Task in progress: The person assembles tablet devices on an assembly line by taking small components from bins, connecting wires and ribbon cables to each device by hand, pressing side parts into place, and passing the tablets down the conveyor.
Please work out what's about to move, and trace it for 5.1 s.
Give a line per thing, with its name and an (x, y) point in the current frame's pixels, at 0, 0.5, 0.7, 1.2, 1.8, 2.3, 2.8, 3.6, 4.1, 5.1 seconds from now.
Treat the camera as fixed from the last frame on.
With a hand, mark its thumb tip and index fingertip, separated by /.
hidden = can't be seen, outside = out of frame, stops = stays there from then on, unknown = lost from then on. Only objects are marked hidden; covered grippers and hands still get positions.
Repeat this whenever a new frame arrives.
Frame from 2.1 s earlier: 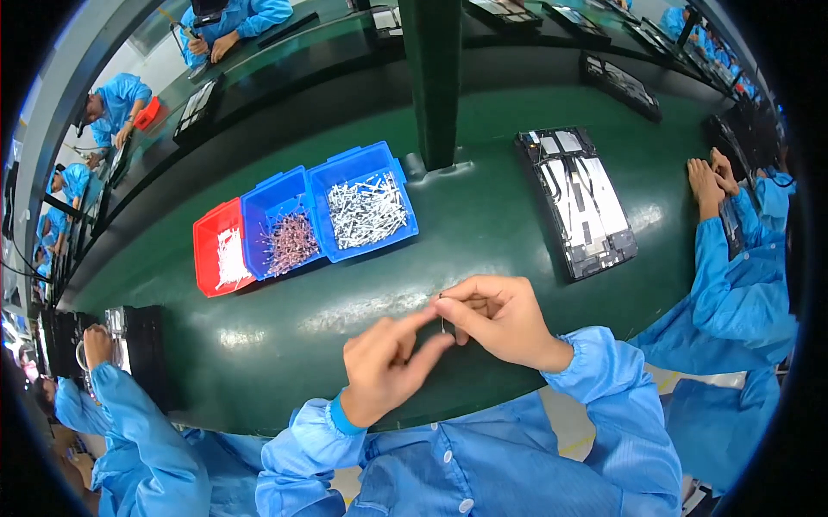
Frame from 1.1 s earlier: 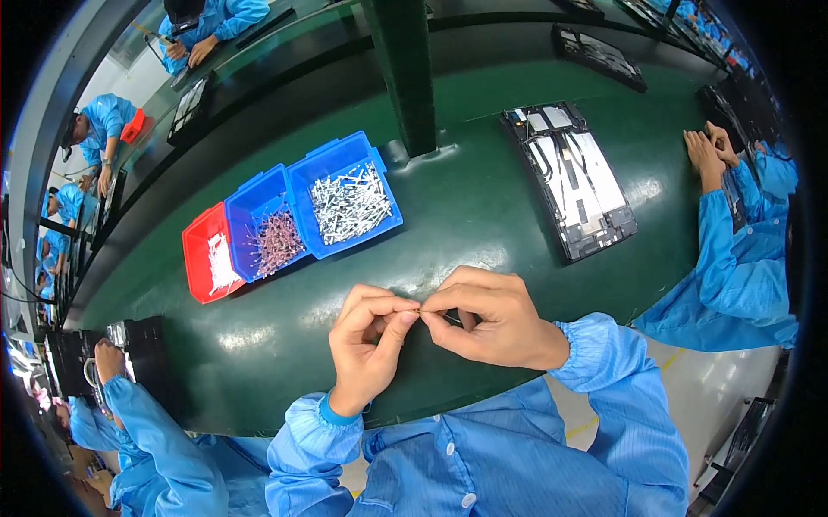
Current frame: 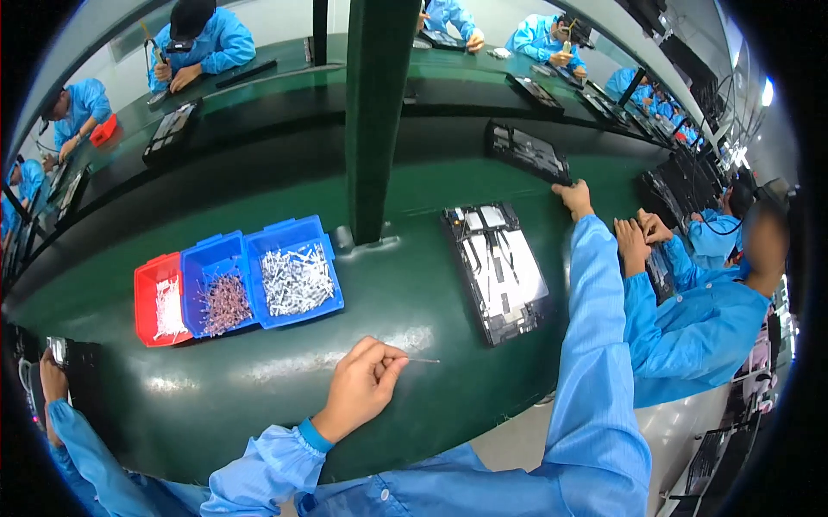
open black tablet assembly: (528, 151) (512, 145) (506, 141) (499, 197) (388, 396) (377, 405) stops
thin short wire: (422, 361) (430, 362) (430, 362) (416, 377) (360, 417) (380, 408) (345, 407) (326, 389) stops
left hand: (404, 361)/(402, 359) (415, 363)/(413, 359) (414, 362)/(412, 359) (394, 376)/(394, 373) (339, 417)/(339, 410) (370, 416)/(367, 411) (335, 411)/(332, 405) (316, 393)/(316, 387) (319, 393)/(318, 393) unknown
right hand: (552, 186)/(576, 180) (535, 176)/(543, 182) (532, 158)/(532, 162) (564, 229)/(559, 226) (433, 495)/(416, 494) (422, 374)/(429, 341) (365, 426)/(359, 397) (346, 395)/(345, 388) stops

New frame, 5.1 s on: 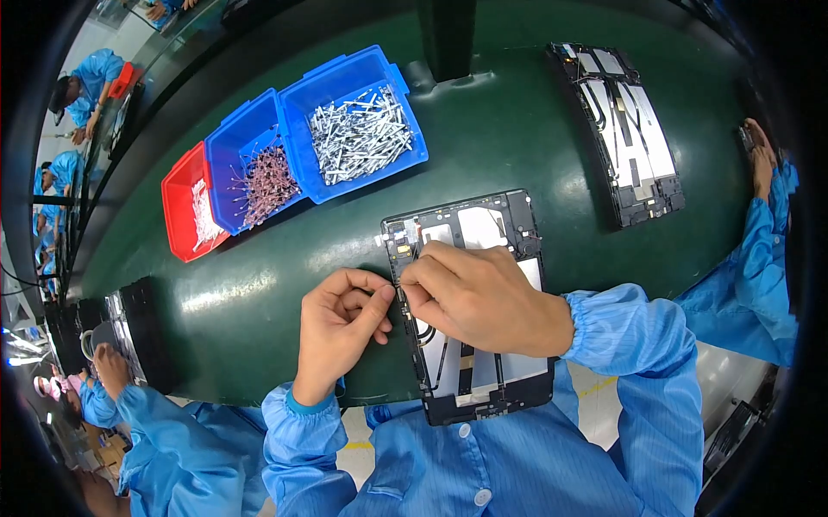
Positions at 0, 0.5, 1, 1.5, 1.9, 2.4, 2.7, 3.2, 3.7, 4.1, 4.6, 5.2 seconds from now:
small silver side-button strip: hidden hidden hidden hidden hidden hidden hidden hidden (381, 253) (388, 260) (482, 228) (520, 287)
right hand: (418, 293)/(424, 283) (415, 298)/(427, 285) (415, 297)/(426, 285) (415, 298)/(427, 286) (426, 296)/(428, 288) (433, 290)/(438, 281) (430, 255)/(436, 249) (395, 145)/(399, 142) (406, 258)/(411, 255) (408, 267)/(408, 255) (486, 232)/(488, 222) (522, 286)/(527, 284)

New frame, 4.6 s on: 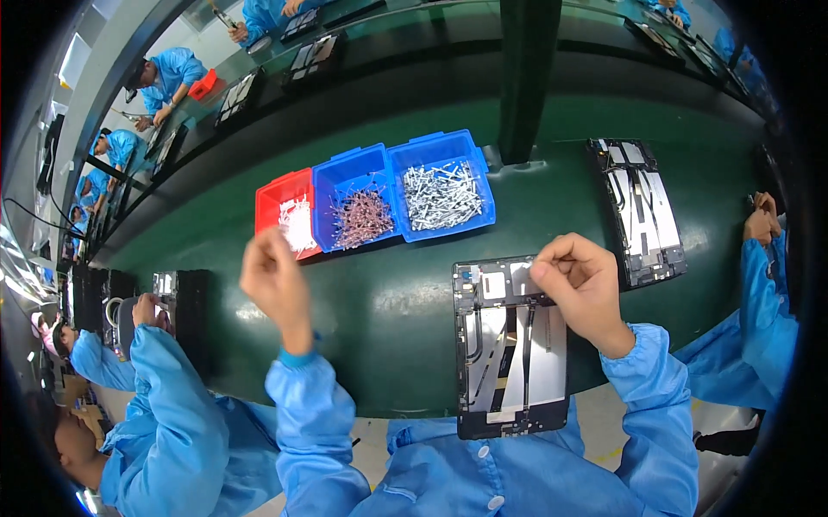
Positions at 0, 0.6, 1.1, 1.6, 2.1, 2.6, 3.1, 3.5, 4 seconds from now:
open black tablet assembly: (511, 346) (510, 347) (525, 210) (500, 201) (506, 204) (515, 207) (516, 204) (457, 160) (465, 182)
small silver side-button strip: (529, 273) (549, 325) (640, 272) (571, 258) (575, 266) (579, 271) (580, 269) hidden hidden
left hand: (280, 236)/(287, 234) (483, 356)/(477, 332) (530, 279)/(531, 255) (526, 264)/(525, 244) (530, 266)/(525, 250) (536, 270)/(532, 249) (530, 269)/(528, 250) (503, 266)/(491, 226) (493, 245)/(488, 248)
right hand: (532, 276)/(534, 269) (551, 325)/(555, 323) (650, 267)/(651, 265) (576, 260)/(581, 259) (579, 267)/(586, 271) (584, 271)/(592, 277) (588, 247)/(589, 239) (530, 238)/(543, 209) (638, 199)/(636, 178)

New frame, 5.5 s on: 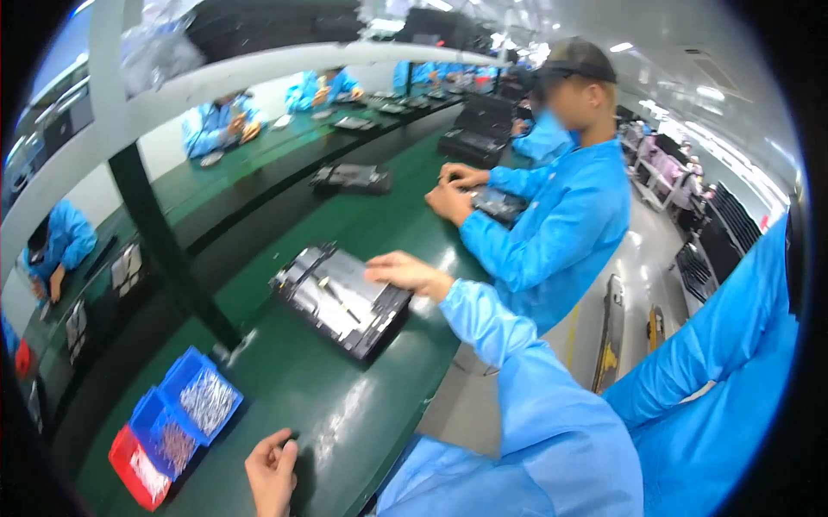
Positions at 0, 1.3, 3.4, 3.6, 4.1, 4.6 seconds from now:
open black tablet assembly: (352, 178) (352, 178) (303, 206) (343, 226) (338, 448) (303, 468)
right hand: (365, 274)/(363, 271) (374, 263)/(379, 264) (355, 186)/(359, 195) (414, 221)/(412, 233) (430, 473)/(414, 465) (300, 425)/(279, 394)

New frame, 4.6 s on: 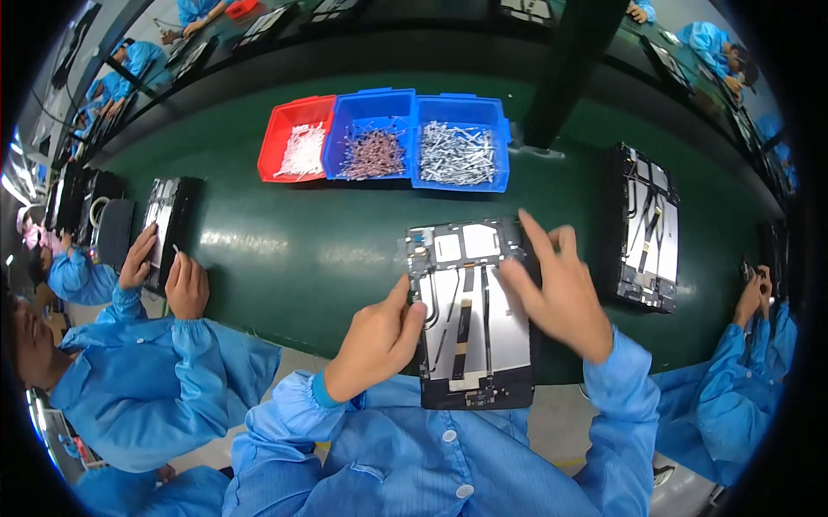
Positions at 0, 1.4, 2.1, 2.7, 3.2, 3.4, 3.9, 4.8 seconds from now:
open black tablet assembly: (471, 314) (479, 318) (479, 318) (479, 318) (475, 317) (491, 324) stops
thin short wire: hidden (388, 173) (423, 230) (448, 289) (455, 275) (455, 273) (447, 272) (445, 273)
left hand: (419, 305)/(406, 273) (372, 183)/(367, 171) (397, 227)/(398, 223) (434, 288)/(434, 279) (419, 296)/(415, 263) (438, 293)/(438, 264) (437, 273)/(434, 272) (433, 272)/(429, 271)
right hand: (512, 277)/(525, 231) (561, 221)/(545, 228) (521, 254)/(527, 227) (462, 304)/(465, 293) (465, 291)/(471, 284) (465, 284)/(470, 278) (462, 287)/(469, 283) (461, 288)/(466, 285)

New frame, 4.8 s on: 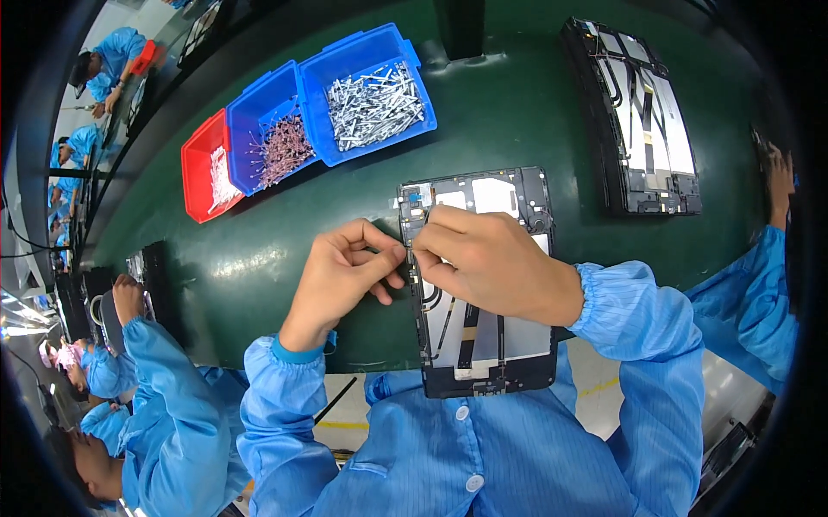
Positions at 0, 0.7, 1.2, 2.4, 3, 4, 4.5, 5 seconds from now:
open black tablet assembly: (480, 283) (480, 283) (480, 283) (480, 283) (480, 283) (480, 283) (495, 283) (502, 245)
small silver side-button strip: hidden hidden hidden (361, 163) (407, 230) (599, 112) (551, 255) (613, 182)
left hand: (397, 251)/(394, 251) (410, 248)/(402, 243) (420, 243)/(411, 240) (356, 191)/(364, 187) (388, 218)/(399, 227) (397, 305)/(384, 265) (445, 260)/(429, 240) (502, 268)/(504, 243)
right hand: (432, 263)/(434, 258) (444, 253)/(450, 247) (385, 121)/(391, 113) (374, 137)/(382, 144) (426, 233)/(429, 228) (598, 115)/(595, 114) (558, 240)/(558, 240) (619, 187)/(614, 190)

